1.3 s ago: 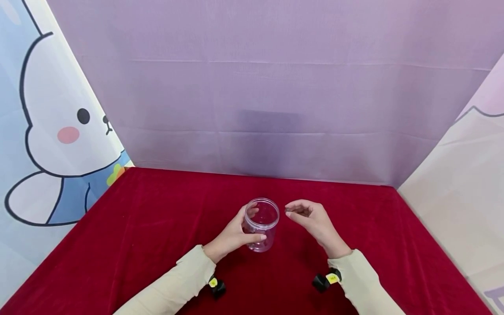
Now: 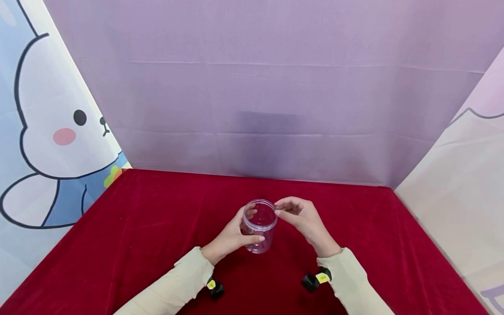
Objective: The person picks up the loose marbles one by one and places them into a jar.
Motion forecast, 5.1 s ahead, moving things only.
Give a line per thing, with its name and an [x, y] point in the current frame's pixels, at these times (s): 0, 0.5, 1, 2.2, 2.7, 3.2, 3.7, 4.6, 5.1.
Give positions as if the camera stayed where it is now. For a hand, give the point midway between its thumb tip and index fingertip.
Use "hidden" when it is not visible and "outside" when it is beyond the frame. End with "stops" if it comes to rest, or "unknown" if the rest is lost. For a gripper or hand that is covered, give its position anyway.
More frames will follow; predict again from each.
right hand: [274, 209] [272, 210] [271, 212] [280, 213] [287, 215] [294, 213] [303, 215] [317, 222] [319, 223]

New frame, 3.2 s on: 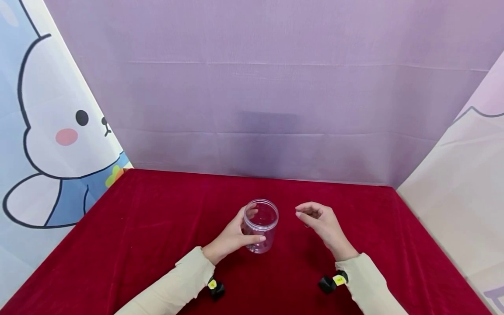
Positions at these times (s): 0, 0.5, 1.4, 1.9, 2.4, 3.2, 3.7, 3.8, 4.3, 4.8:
right hand: [296, 212] [304, 214] [318, 220] [321, 222] [321, 225] [320, 229] stops

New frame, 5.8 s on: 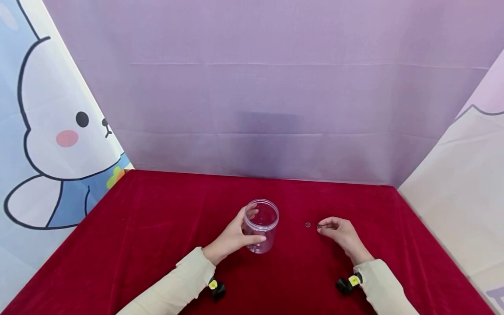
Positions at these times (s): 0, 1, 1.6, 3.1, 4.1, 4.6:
small dark marble: [319, 227] [306, 224] [300, 223] [286, 216] [282, 211] [279, 210]
right hand: [317, 229] [304, 226] [298, 225] [284, 216] [279, 212] [276, 211]

